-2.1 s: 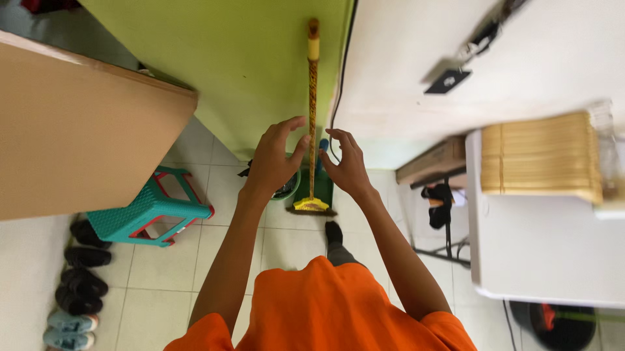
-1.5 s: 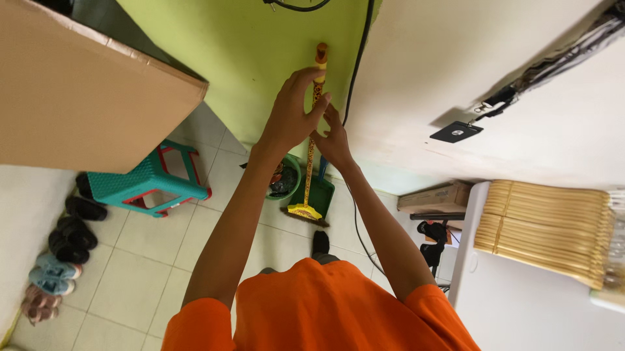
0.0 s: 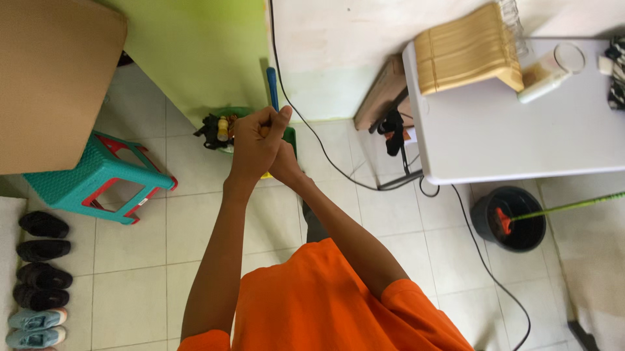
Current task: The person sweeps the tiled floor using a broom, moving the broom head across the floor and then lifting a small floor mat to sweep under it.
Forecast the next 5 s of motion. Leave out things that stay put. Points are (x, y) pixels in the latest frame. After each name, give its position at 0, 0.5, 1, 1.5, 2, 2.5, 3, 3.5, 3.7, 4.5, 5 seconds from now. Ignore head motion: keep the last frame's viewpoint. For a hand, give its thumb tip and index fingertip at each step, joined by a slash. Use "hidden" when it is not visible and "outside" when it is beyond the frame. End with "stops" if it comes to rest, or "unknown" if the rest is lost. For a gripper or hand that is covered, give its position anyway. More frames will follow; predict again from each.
yellow broom with leopard-print handle: (266, 151) (308, 122) (329, 104) (317, 81) (342, 54) (321, 61) (303, 61) (296, 58) (296, 52) (311, 36) (325, 18)
left hand: (288, 109)/(273, 137) (323, 107)/(313, 134) (356, 121)/(338, 141) (323, 95)/(320, 92) (313, 95)/(312, 89) (298, 106)/(298, 97) (277, 107)/(275, 105) (272, 96)/(270, 95) (274, 93)/(270, 94) (285, 83)/(281, 84) (289, 64)/(292, 66)
right hand: (258, 152)/(260, 147) (293, 147)/(297, 145) (315, 153)/(320, 137) (318, 129)/(320, 117) (340, 89)/(341, 91) (343, 59)/(342, 64) (343, 44)/(332, 48) (323, 43)/(311, 48) (323, 24)/(313, 29) outside outside

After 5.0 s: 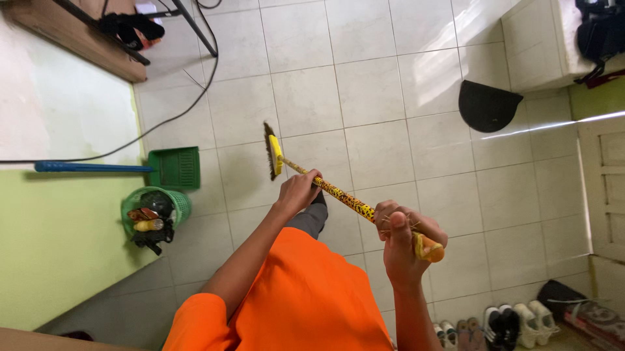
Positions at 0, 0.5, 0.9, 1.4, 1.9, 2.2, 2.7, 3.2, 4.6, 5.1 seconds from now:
yellow broom with leopard-print handle: (327, 186) (310, 154) (310, 141) (320, 147) (367, 136) (435, 127) (576, 164) outside outside outside
left hand: (321, 188)/(318, 179) (295, 155)/(295, 147) (291, 145)/(294, 135) (305, 151)/(307, 142) (347, 141)/(356, 131) (393, 128)/(400, 120) (573, 158)/(585, 151) outside outside outside
right hand: (400, 215)/(395, 236) (368, 188)/(379, 184) (368, 165)/(389, 162) (393, 166)/(390, 180) (430, 179)/(435, 193) (477, 181)/(479, 197) (583, 180)/(568, 188) (581, 170)/(580, 171) (552, 76)/(565, 70) (570, 82)/(579, 77)

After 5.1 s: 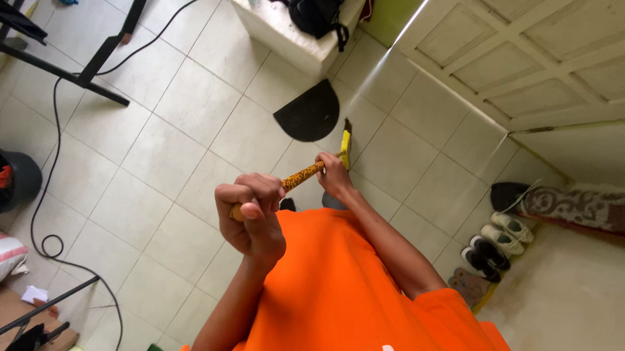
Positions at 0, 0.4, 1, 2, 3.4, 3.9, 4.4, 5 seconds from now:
yellow broom with leopard-print handle: (311, 172) (342, 157) (341, 153) (342, 141) (318, 133) (335, 123) (379, 98) (404, 112)
left hand: (249, 211)/(254, 202) (289, 180)/(290, 186) (293, 170)/(292, 174) (317, 166)/(319, 173) (270, 170)/(270, 179) (293, 158)/(293, 167) (378, 117)/(373, 127) (409, 122)/(408, 131)
right hand: (319, 168)/(319, 162) (347, 157)/(345, 153) (350, 152)/(349, 150) (349, 140)/(345, 138) (339, 134)/(334, 129) (354, 125)/(348, 121) (387, 99)/(379, 95) (405, 122)/(397, 108)

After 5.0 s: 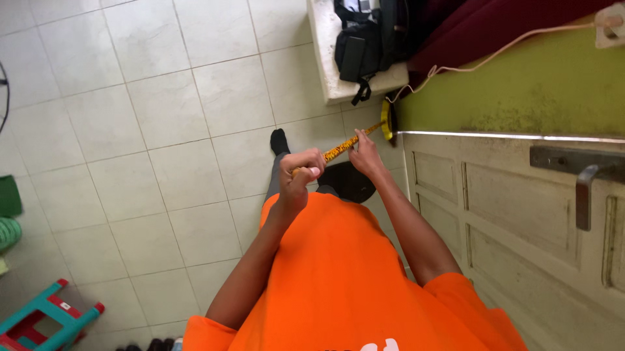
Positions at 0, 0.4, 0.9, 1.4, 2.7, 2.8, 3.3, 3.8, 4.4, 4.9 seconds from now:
yellow broom with leopard-print handle: (346, 145) (334, 173) (296, 190) (266, 193) (251, 187) (252, 187) (250, 189) (231, 188) (230, 175) (220, 182)
left hand: (314, 171)/(310, 176) (301, 201)/(298, 207) (249, 220)/(245, 226) (213, 231)/(210, 237) (205, 242)/(195, 242) (208, 243)/(196, 241) (202, 259)/(191, 256) (164, 247)/(153, 249) (162, 219)/(164, 225) (156, 243)/(155, 252)
right hand: (351, 147)/(358, 129) (336, 173)/(349, 153) (307, 187)/(316, 170) (286, 188)/(289, 172) (266, 189)/(274, 168) (265, 188)/(272, 167) (268, 185)/(274, 167) (256, 179)/(262, 165) (261, 177)/(260, 161) (257, 173)/(252, 166)

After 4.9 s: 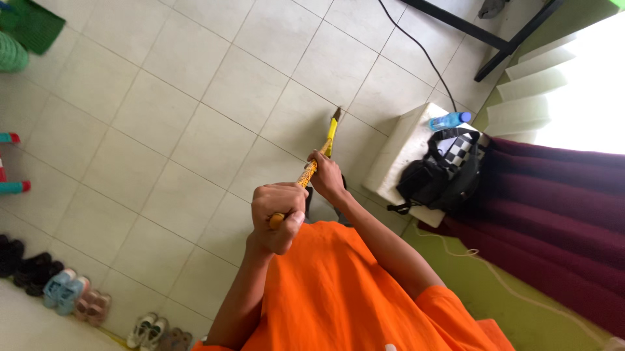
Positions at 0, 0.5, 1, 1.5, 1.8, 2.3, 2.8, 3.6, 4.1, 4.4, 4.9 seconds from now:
yellow broom with leopard-print handle: (310, 171) (305, 179) (312, 172) (318, 177) (304, 183) (305, 182) (304, 189) (303, 212) (307, 216) stops
left hand: (297, 217)/(285, 220) (271, 225)/(264, 229) (280, 207)/(275, 212) (291, 207)/(286, 213) (271, 217)/(268, 222) (267, 222)/(262, 227) (259, 236)/(255, 241) (247, 265)/(244, 267) (254, 264)/(252, 267) stops
right hand: (311, 168)/(311, 159) (316, 169)/(316, 166) (329, 166)/(325, 161) (326, 175)/(328, 169) (322, 180)/(318, 173) (331, 175)/(326, 168) (333, 176)/(328, 169) (336, 196)/(332, 190) (342, 202)/(336, 195) (344, 202)/(337, 195) (350, 201)/(342, 194)

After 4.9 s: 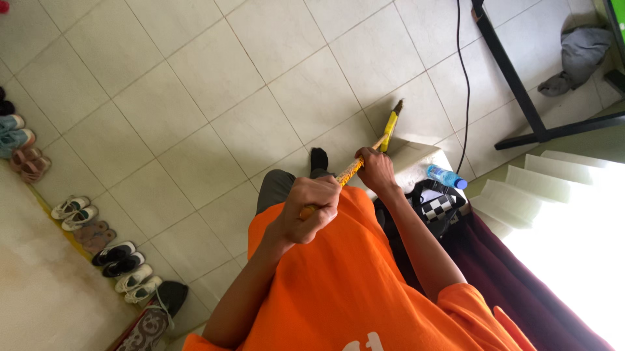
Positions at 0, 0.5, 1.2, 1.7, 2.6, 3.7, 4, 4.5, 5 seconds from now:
yellow broom with leopard-print handle: (353, 168) (323, 150) (347, 149) (341, 150) (344, 153) (345, 157) (326, 152) (279, 132) (328, 73)
left hand: (327, 212)/(316, 214) (294, 186)/(282, 189) (311, 193)/(301, 195) (315, 189)/(305, 193) (309, 217)/(295, 216) (322, 220)/(307, 220) (298, 215)/(286, 216) (237, 211)/(219, 216) (283, 112)/(271, 119)
right hand: (364, 167)/(359, 156) (331, 145)/(328, 136) (362, 142)/(358, 132) (348, 147)/(344, 139) (354, 143)/(354, 136) (355, 149)/(354, 137) (332, 138)/(335, 134) (286, 121)/(290, 115) (341, 67)/(344, 62)

